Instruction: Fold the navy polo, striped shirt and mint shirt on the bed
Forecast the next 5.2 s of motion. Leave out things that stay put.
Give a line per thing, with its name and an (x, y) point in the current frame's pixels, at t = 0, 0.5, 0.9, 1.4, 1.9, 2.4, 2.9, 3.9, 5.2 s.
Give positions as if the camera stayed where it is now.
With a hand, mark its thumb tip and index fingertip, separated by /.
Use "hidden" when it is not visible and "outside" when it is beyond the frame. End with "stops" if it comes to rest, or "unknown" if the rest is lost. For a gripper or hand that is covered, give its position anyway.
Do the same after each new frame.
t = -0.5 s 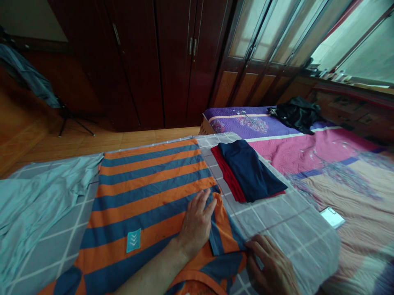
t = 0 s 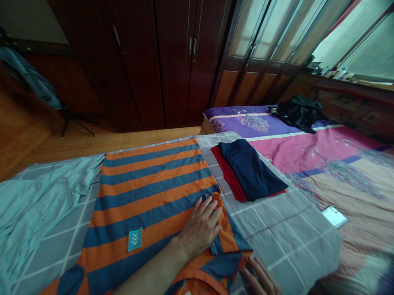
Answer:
orange and blue striped shirt: (155, 213) (155, 216) (156, 215) (156, 213) (155, 212) (154, 213) (155, 213) (158, 215) (166, 220)
left hand: (221, 228)/(225, 209) (223, 235)/(225, 210) (222, 233)/(221, 204) (219, 230)/(213, 195) (207, 211)/(209, 192) (206, 201)/(208, 203) (207, 202)/(207, 199) (206, 199)/(208, 185) (196, 263)/(193, 263)

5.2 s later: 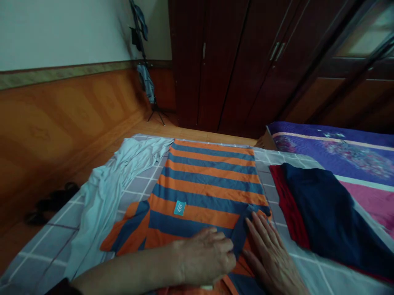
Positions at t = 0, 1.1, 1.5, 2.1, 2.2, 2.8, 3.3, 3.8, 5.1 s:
orange and blue striped shirt: (206, 209) (201, 203) (206, 200) (209, 198) stops
left hand: (227, 263)/(224, 260) (122, 224)/(123, 222) (149, 212)/(157, 200) (162, 193)/(161, 196) (163, 193)/(162, 195) (163, 189)/(161, 191) (160, 188)/(159, 188) (163, 273)/(165, 263) (167, 261)/(164, 267)
right hand: (244, 248)/(245, 222) (151, 267)/(143, 236) (172, 203)/(170, 198) (174, 202)/(179, 193) (175, 202)/(180, 191) (172, 257)/(152, 244) (177, 229)/(165, 230) (173, 213)/(169, 201) (183, 202)/(182, 199)

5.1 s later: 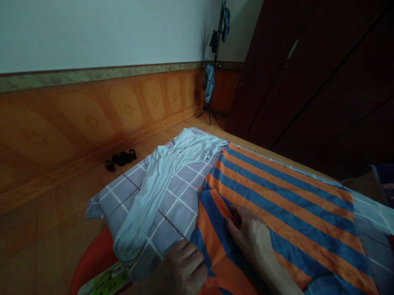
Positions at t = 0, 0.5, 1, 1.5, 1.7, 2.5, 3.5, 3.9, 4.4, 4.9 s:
left hand: (207, 272)/(201, 274) (207, 273)/(201, 271) (203, 280)/(202, 276) (198, 288)/(198, 281) (197, 241)/(203, 236) (205, 189)/(205, 191) (208, 184)/(206, 182) (213, 181)/(216, 175) (226, 171)/(227, 161) (229, 185)/(235, 172)
right hand: (231, 216)/(230, 211) (235, 216)/(233, 216) (233, 218)/(230, 205) (231, 223)/(226, 210) (230, 223)/(225, 209) (232, 230)/(223, 219) (216, 231)/(220, 206) (217, 233)/(220, 206) (218, 233)/(221, 206) (231, 241)/(234, 213)

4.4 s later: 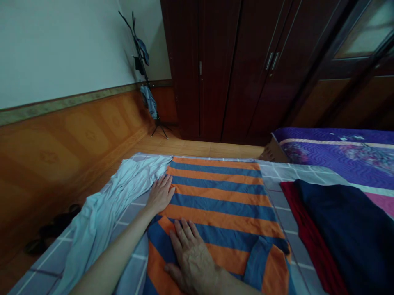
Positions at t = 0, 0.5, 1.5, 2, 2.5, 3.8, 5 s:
orange and blue striped shirt: (217, 225) (217, 225) (211, 238) (212, 251) (213, 266) (214, 214) (211, 211)
left hand: (173, 189)/(172, 177) (174, 204)/(177, 187) outside outside outside (186, 179)/(185, 175) (222, 213)/(221, 193)
right hand: (164, 270)/(168, 233) (173, 273)/(176, 236) outside outside outside (246, 178)/(242, 178) (241, 181)/(241, 172)

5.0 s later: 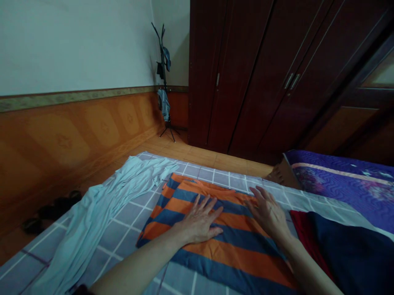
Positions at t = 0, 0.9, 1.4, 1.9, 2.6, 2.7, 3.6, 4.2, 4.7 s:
orange and blue striped shirt: (215, 228) (215, 228) (215, 228) (201, 226) (205, 230) (207, 227) (212, 232) (214, 234) (216, 235)
left hand: (222, 233)/(223, 209) (215, 226)/(214, 201) (215, 225)/(213, 201) (235, 292)/(235, 268) outside (223, 255)/(223, 259) (185, 183)/(183, 189) (190, 179)/(188, 186) (194, 182)/(192, 185)
right hand: (246, 200)/(248, 190) (230, 213)/(235, 199) (275, 264)/(277, 249) outside outside/(292, 292) (285, 292)/outside (194, 239)/(197, 215) stops

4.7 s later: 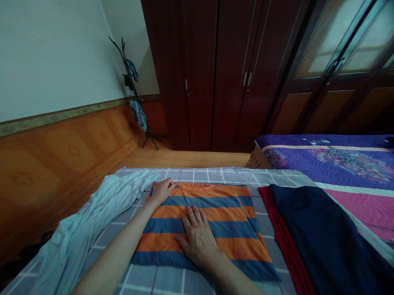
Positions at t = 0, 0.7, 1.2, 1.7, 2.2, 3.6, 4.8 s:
left hand: (175, 185)/(174, 188) (192, 199)/(194, 188) (191, 209)/(190, 194) (185, 221)/(186, 202) (184, 268)/(188, 235) (130, 253)/(149, 237) (174, 260)/(178, 233)
right hand: (178, 238)/(181, 214) (180, 231)/(185, 211) (211, 204)/(216, 190) (205, 210)/(209, 194) (199, 215)/(202, 198) (234, 259)/(220, 238) (206, 260)/(203, 233)

